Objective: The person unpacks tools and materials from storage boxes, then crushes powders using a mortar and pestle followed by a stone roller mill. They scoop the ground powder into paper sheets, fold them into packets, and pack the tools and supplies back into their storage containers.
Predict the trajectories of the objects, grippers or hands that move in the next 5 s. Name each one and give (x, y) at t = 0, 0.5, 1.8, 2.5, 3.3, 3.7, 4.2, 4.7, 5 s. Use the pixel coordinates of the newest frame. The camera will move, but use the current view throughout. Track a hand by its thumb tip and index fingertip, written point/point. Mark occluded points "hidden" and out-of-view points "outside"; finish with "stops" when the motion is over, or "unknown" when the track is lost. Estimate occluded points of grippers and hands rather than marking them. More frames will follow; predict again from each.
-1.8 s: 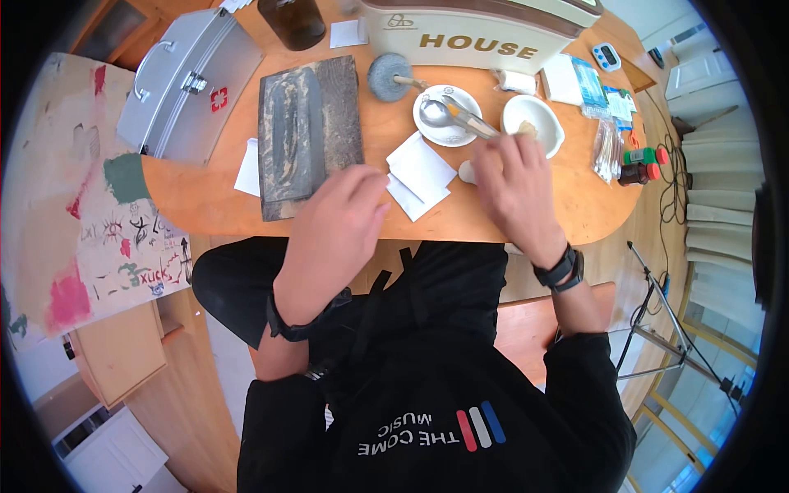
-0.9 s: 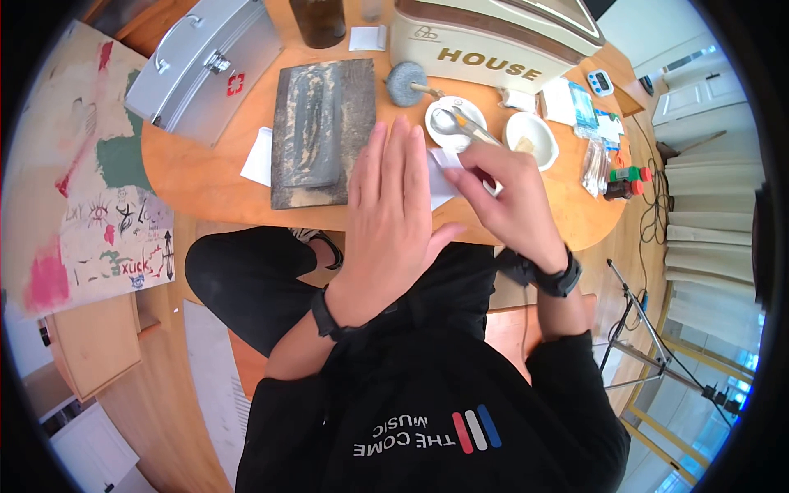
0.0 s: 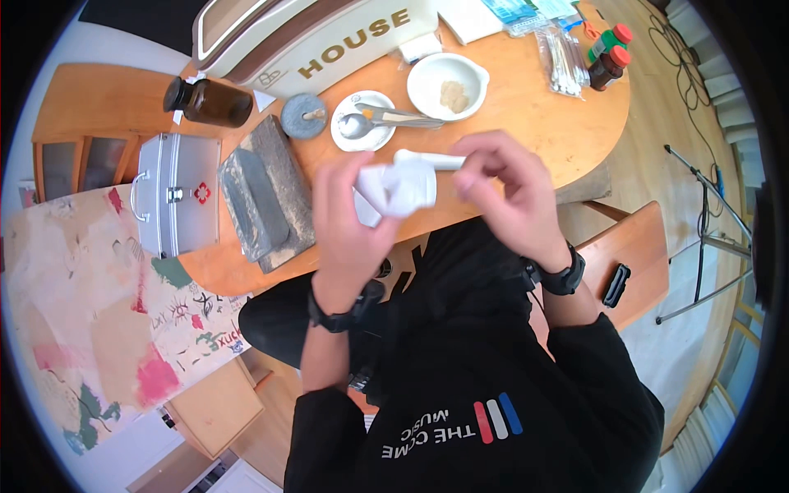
white paper packet: (398, 187) (447, 86) (311, 259) (210, 263) (239, 246) stops
white paper packet: (366, 211) (366, 211) (366, 211) (366, 211) (344, 216) (344, 235) (393, 219) (385, 208) (380, 201)
white ceramic mortar: (448, 86) (448, 86) (503, 144) (424, 184) (426, 174) stops
left hand: (392, 194)/(371, 152) (415, 69)/(429, 58) (333, 282)/(326, 222) (217, 264)/(214, 259) (251, 288)/(224, 274) (364, 251)/(295, 210) (384, 242)/(358, 181) (395, 168)/(411, 145) (390, 175)/(408, 148)
right hand: (457, 172)/(455, 153) (510, 132)/(510, 120) (505, 181)/(447, 105) (427, 217)/(375, 170) (331, 194)/(330, 192) (342, 232)/(343, 227) (436, 194)/(433, 176) (500, 154)/(503, 144) (471, 147)/(473, 131)

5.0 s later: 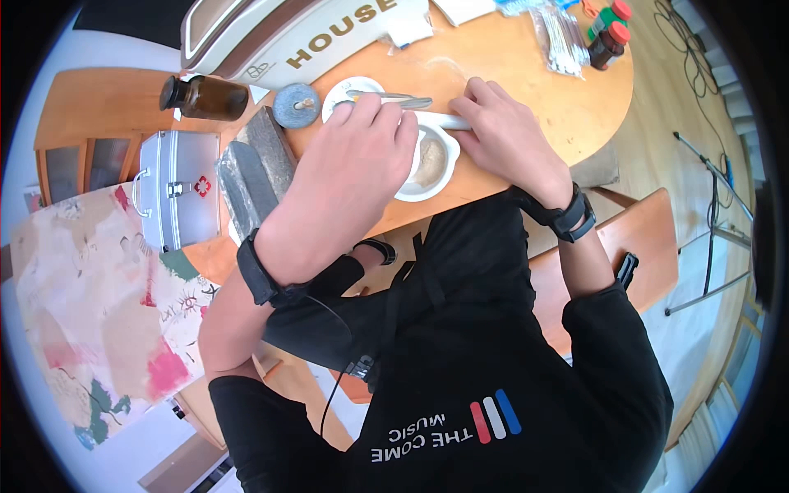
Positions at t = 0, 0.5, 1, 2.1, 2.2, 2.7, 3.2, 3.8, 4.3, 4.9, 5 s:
white paper packet: (369, 186) (361, 173) (351, 192) (267, 222) (208, 266) (228, 229) (224, 235) stops
white ceramic mortar: (422, 161) (422, 161) (422, 161) (422, 161) (422, 161) (422, 161) (417, 157) (427, 159) (395, 170) stops
white ceramic pestle: (441, 121) (441, 121) (441, 121) (437, 114) (437, 111) (470, 86) (448, 147) (407, 146) (373, 158) (375, 180) (367, 197)
metal spoon: (397, 102) (369, 106) (374, 97) (368, 93) stops
small wooden-handled brush: (392, 95) (382, 95) (373, 87) stops
left hand: (376, 160)/(392, 132) (360, 207)/(331, 153) (345, 225)/(316, 174) (271, 257)/(234, 208) (227, 266)/(200, 247) (229, 232)/(198, 228) (417, 211)/(356, 139) (425, 196)/(368, 128) (395, 206)/(326, 148) (391, 212)/(324, 152) (391, 212)/(323, 153)
right hand: (463, 130)/(465, 112) (392, 99)/(388, 80) (389, 76)/(371, 78) (454, 132)/(433, 114) (450, 126)/(433, 113) (454, 85)/(458, 77) (421, 150)/(424, 138) (379, 89)/(367, 127) (326, 124)/(330, 159) (317, 161)/(325, 193) (323, 166)/(329, 197)

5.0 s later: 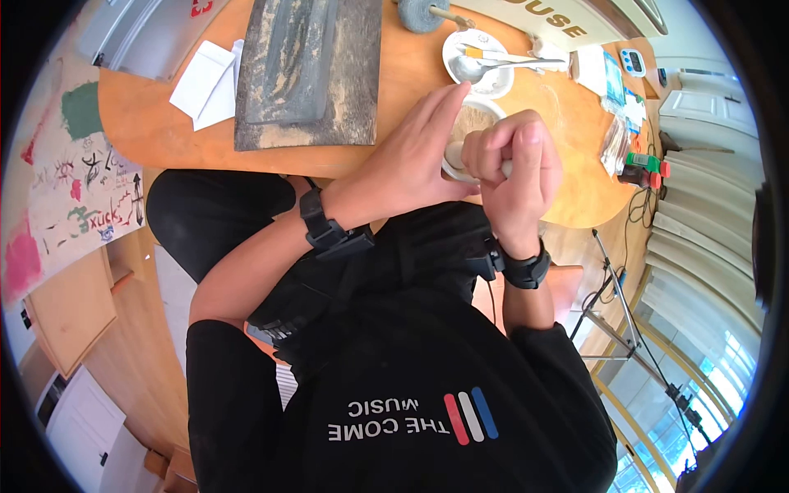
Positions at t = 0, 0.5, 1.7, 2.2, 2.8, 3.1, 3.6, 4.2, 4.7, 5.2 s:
white ceramic pestle: (476, 160) (483, 134) (485, 141) (499, 138) (471, 136) (480, 143) (482, 129) (461, 131) (457, 118) (481, 147)
right hand: (543, 127)/(497, 148) (545, 93)/(503, 113) (549, 108)/(503, 126) (536, 95)/(500, 118) (540, 91)/(508, 111) (520, 101)/(487, 111) (568, 107)/(505, 115) (574, 119)/(527, 120) (562, 107)/(517, 110) (577, 126)/(529, 128)

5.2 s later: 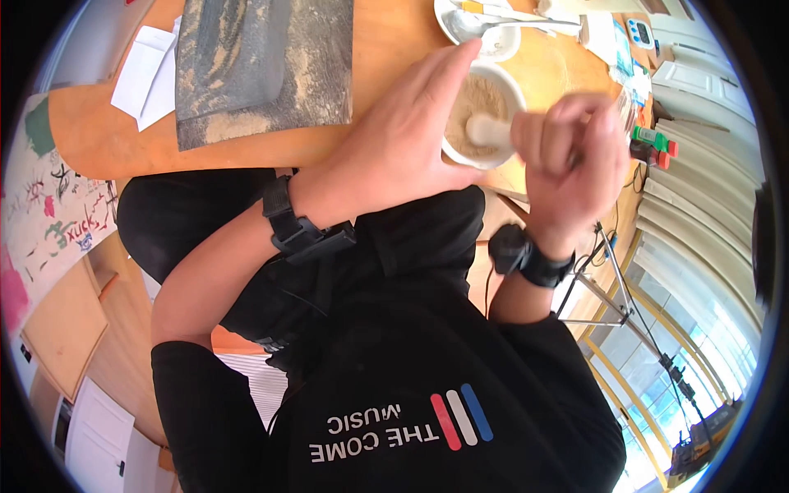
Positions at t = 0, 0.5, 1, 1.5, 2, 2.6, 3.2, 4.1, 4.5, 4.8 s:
white ceramic pestle: (504, 134) (496, 104) (516, 135) (505, 103) (542, 129) (526, 132) (509, 131) (501, 122) (494, 131) (485, 130)
left hand: (474, 161)/(480, 43) (474, 164)/(491, 47) (476, 166)/(489, 42) (475, 166)/(497, 45) (474, 169)/(501, 48) (473, 166)/(492, 39) (475, 162)/(488, 33) stops
right hand: (618, 112)/(560, 107) (621, 92)/(569, 87) (628, 118)/(551, 115) (612, 96)/(554, 95) (606, 113)/(549, 129) (604, 111)/(551, 132) (590, 119)/(544, 145) (602, 104)/(554, 117) (560, 88)/(512, 120) (599, 83)/(540, 110)

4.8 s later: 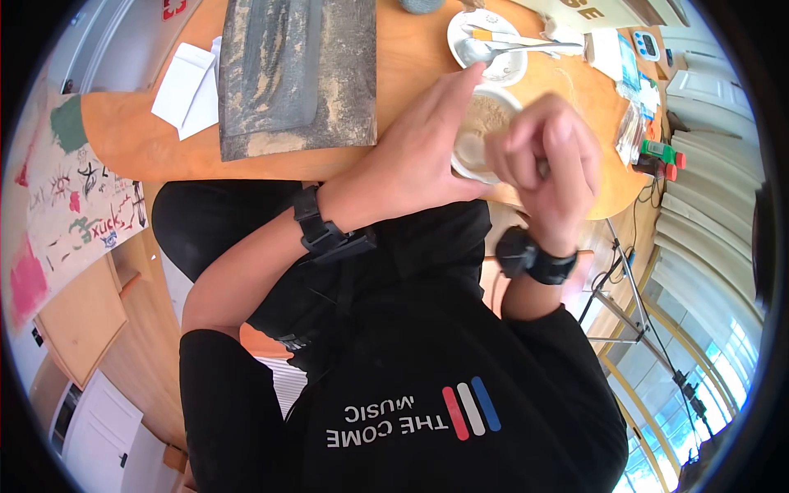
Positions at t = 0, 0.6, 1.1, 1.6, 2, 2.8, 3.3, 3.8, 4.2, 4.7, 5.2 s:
white ceramic pestle: (485, 153) (491, 142) (496, 132) (515, 130) (497, 150) (472, 155) (473, 144) (499, 130) (502, 128) (500, 158) (511, 134)
right hand: (581, 107)/(530, 134) (564, 105)/(507, 127) (590, 97)/(531, 106) (594, 99)/(543, 110) (580, 109)/(528, 130) (541, 80)/(490, 124) (574, 99)/(527, 115) (566, 75)/(519, 92) (546, 77)/(493, 74) (561, 122)/(530, 87) (578, 102)/(551, 77)

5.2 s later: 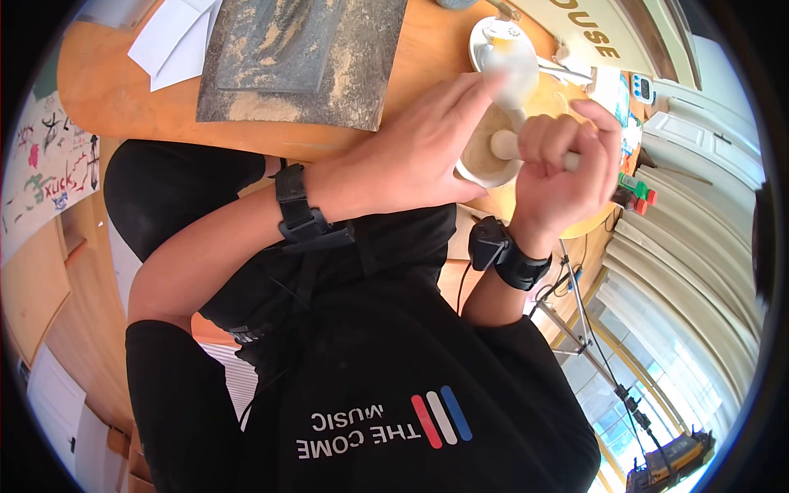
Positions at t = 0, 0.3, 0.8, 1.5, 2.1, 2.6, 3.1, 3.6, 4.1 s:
white ceramic pestle: (523, 149) (514, 129) (505, 118) (497, 157) (499, 143) (505, 163) (510, 130) (514, 167) (539, 164)
right hand: (594, 135)/(577, 106) (585, 112)/(570, 89) (574, 90)/(560, 57) (597, 136)/(559, 100) (596, 120)/(554, 90) (588, 133)/(545, 114) (613, 132)/(577, 118) (584, 151)/(538, 149) (573, 134)/(510, 128)

